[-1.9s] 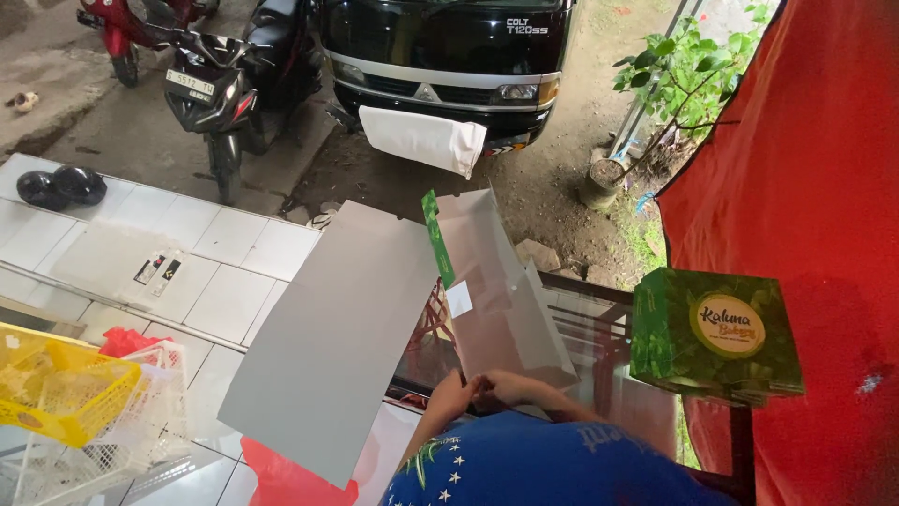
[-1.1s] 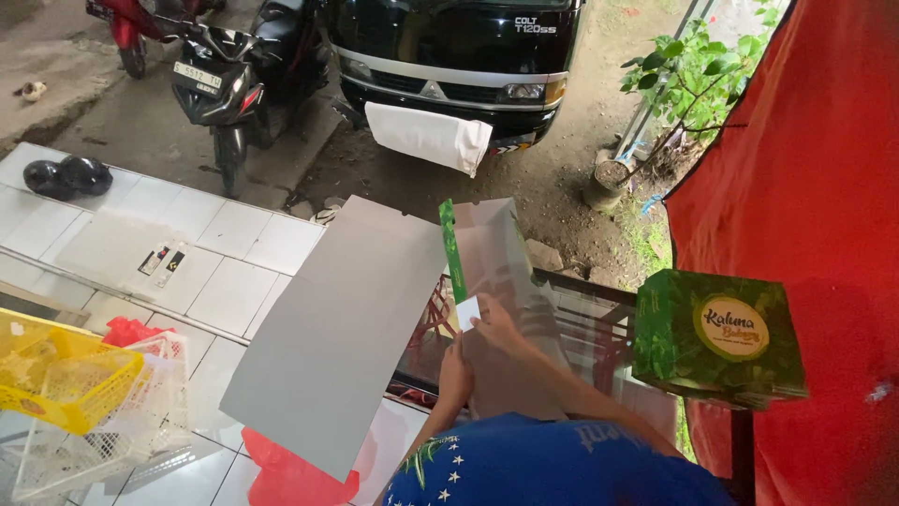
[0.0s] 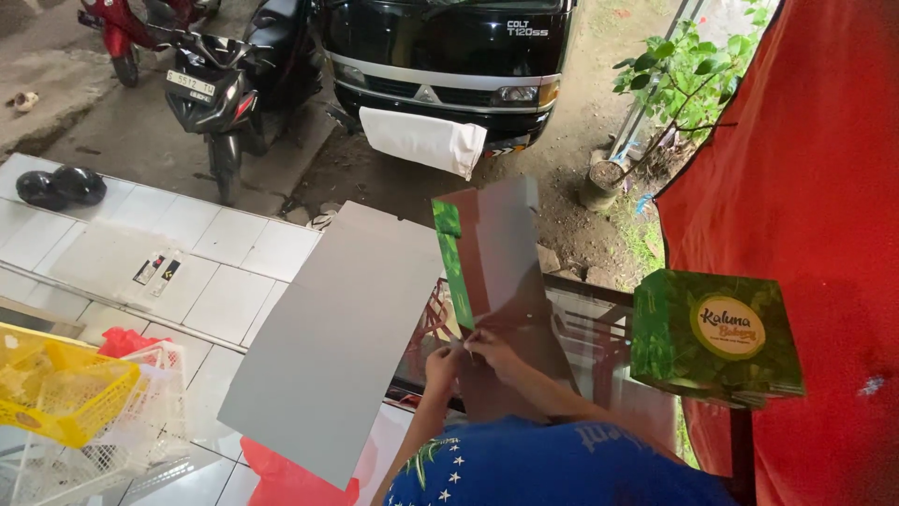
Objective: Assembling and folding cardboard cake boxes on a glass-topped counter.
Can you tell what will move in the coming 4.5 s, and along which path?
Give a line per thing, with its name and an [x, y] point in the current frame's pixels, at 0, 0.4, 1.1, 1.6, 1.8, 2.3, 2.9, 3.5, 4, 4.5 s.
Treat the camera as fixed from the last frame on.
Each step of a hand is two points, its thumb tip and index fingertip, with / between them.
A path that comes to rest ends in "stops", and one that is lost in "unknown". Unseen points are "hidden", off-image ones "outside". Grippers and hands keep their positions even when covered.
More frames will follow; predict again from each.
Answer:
green cardboard cake box with grey interior: [503, 302] [509, 312] [518, 319] [525, 329] [526, 326] [538, 333] [533, 334] [495, 328] [496, 327] [463, 301]
small metal stapler: [452, 347] [455, 347] [458, 347] [459, 347] [456, 347] [463, 338] [470, 347] hidden hidden hidden
left hand: [458, 347]/[461, 352] [455, 346]/[463, 348] [458, 342]/[462, 348] [466, 343]/[466, 350] [469, 343]/[467, 350] [475, 333]/[471, 338] [476, 346]/[475, 333] [442, 337]/[440, 325] [451, 339]/[445, 338] [529, 327]/[500, 309]
right hand: [467, 345]/[468, 344] [469, 354]/[464, 339] [469, 356]/[466, 338] [476, 358]/[469, 354] [488, 345]/[481, 343] [496, 344]/[493, 343] [475, 345]/[474, 346] [519, 342]/[524, 337] [543, 342]/[549, 333] [518, 352]/[521, 344]

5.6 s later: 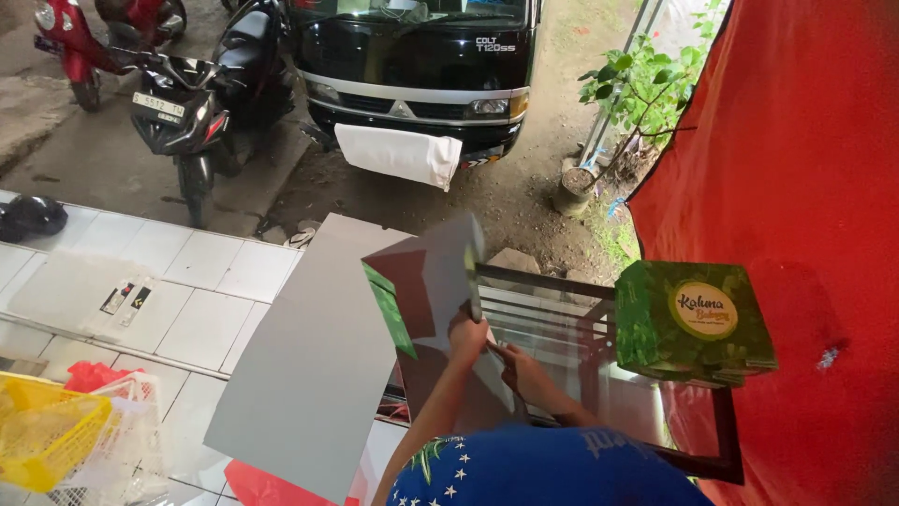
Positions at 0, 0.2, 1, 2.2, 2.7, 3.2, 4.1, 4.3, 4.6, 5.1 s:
green cardboard cake box with grey interior: [438, 316] [429, 310] [459, 356] [444, 340] [462, 315] [465, 328] [460, 346] [462, 345] [460, 346] [454, 343]
small metal stapler: [497, 349] [495, 344] hidden [507, 331] [522, 331] [521, 330] [506, 339] stops
left hand: [481, 315]/[473, 308] [471, 307]/[461, 296] [502, 334]/[496, 323] [501, 335]/[500, 325] [519, 352]/[511, 325] [520, 357]/[516, 330] [505, 329]/[496, 320] [507, 330]/[497, 319] [502, 334]/[492, 324] [498, 340]/[484, 332]
right hand: [507, 370]/[490, 340] [509, 366]/[488, 343] [508, 336]/[509, 332] [506, 327]/[502, 331] [521, 323]/[521, 321] [519, 322]/[515, 322] [506, 337]/[503, 335] stops

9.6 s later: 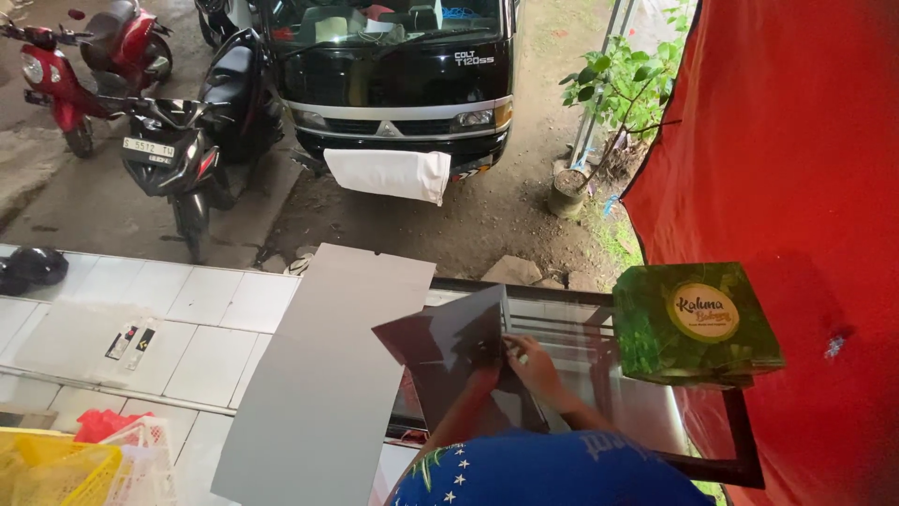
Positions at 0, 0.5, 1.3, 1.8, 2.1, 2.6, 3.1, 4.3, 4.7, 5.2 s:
small metal stapler: [515, 350] hidden hidden hidden [529, 341] [541, 332] hidden [543, 343] stops
left hand: [510, 360]/[508, 339] [508, 368]/[505, 346] [504, 354]/[493, 335] [503, 346]/[503, 329] [487, 345]/[492, 330] [507, 357]/[518, 337] [528, 356]/[508, 334] [519, 349]/[512, 334] [520, 348]/[513, 334] [508, 345]/[507, 334]
right hand: [508, 352]/[505, 335] [487, 343]/[502, 296] [503, 354]/[519, 309] [511, 349]/[513, 313] [521, 337]/[512, 315] [529, 329]/[523, 317] [513, 348]/[511, 327] [524, 339]/[524, 341] [524, 340]/[524, 340] [521, 346]/[525, 342]

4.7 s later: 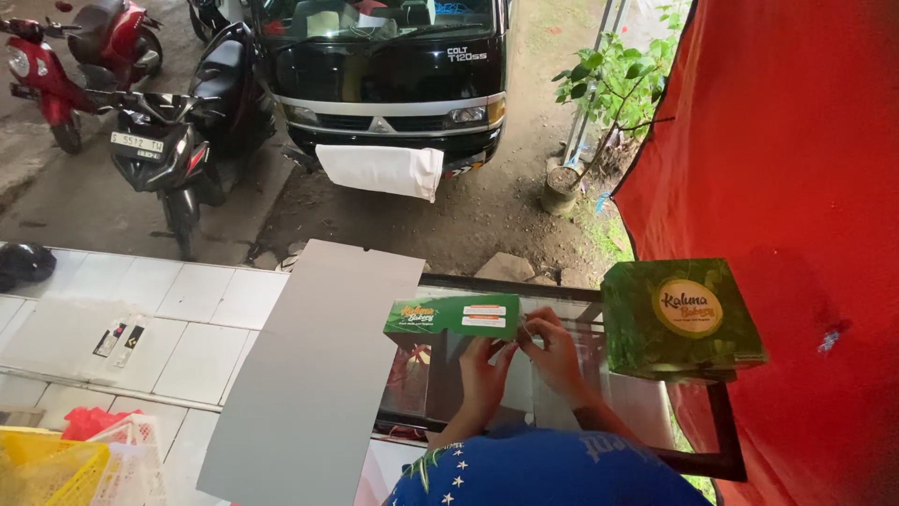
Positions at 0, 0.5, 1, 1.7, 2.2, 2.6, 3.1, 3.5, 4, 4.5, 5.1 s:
green cardboard cake box with grey interior: [455, 343] [452, 342] [454, 339] [452, 341] [448, 343] [441, 347] [443, 345] [444, 346] [442, 348] [457, 351] [485, 349]
left hand: [514, 344]/[506, 330] [502, 341]/[500, 330] [504, 341]/[499, 324] [501, 339]/[500, 330] [501, 336]/[499, 327] [500, 339]/[495, 328] [496, 337]/[491, 326] [496, 339]/[496, 331] [487, 343]/[485, 328] [481, 336]/[472, 321] [453, 359]/[420, 311]
right hand: [518, 336]/[518, 336] [514, 342]/[519, 338] [513, 342]/[516, 339] [515, 339]/[517, 338] [511, 329]/[509, 332] [510, 331]/[511, 329] [510, 336]/[508, 332] [513, 338]/[511, 333] [500, 354]/[508, 333] [506, 349]/[502, 322] [534, 311]/[541, 289]

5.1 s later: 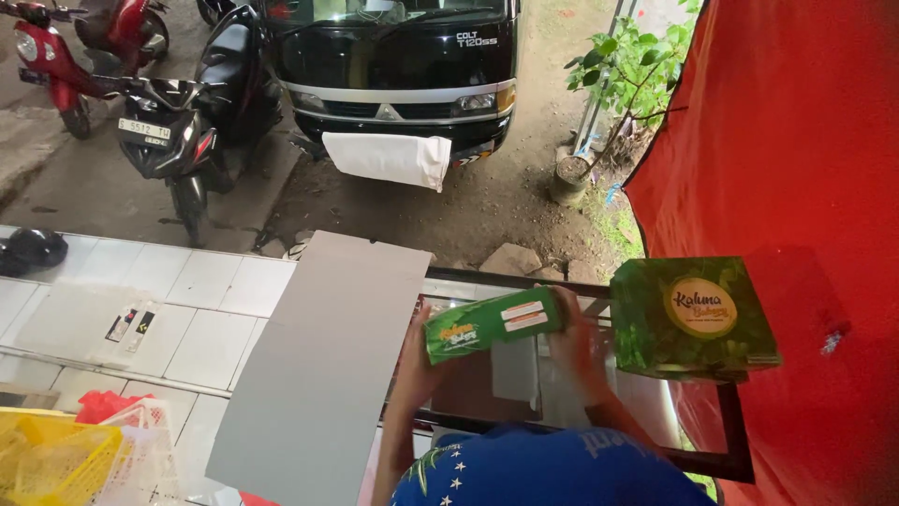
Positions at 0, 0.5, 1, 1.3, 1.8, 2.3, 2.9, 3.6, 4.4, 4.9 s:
green cardboard cake box with grey interior: [492, 344] [474, 337] [499, 332] [512, 332] [514, 326] [511, 323] [506, 327] [507, 327] [505, 326] [500, 337]
left hand: [459, 354]/[426, 306] [440, 337]/[401, 306] [459, 338]/[429, 312] [462, 340]/[441, 308] [456, 333]/[450, 320] [454, 328]/[449, 312] [450, 324]/[448, 318] [467, 328]/[443, 288] stops
right hand: [542, 307]/[549, 286] [526, 358]/[533, 351] [475, 369]/[472, 336] [477, 363]/[475, 344] [473, 344]/[471, 329] [469, 338]/[469, 319] [466, 330]/[466, 314] [472, 326]/[472, 310] [467, 322]/[467, 310] [520, 346]/[520, 341]

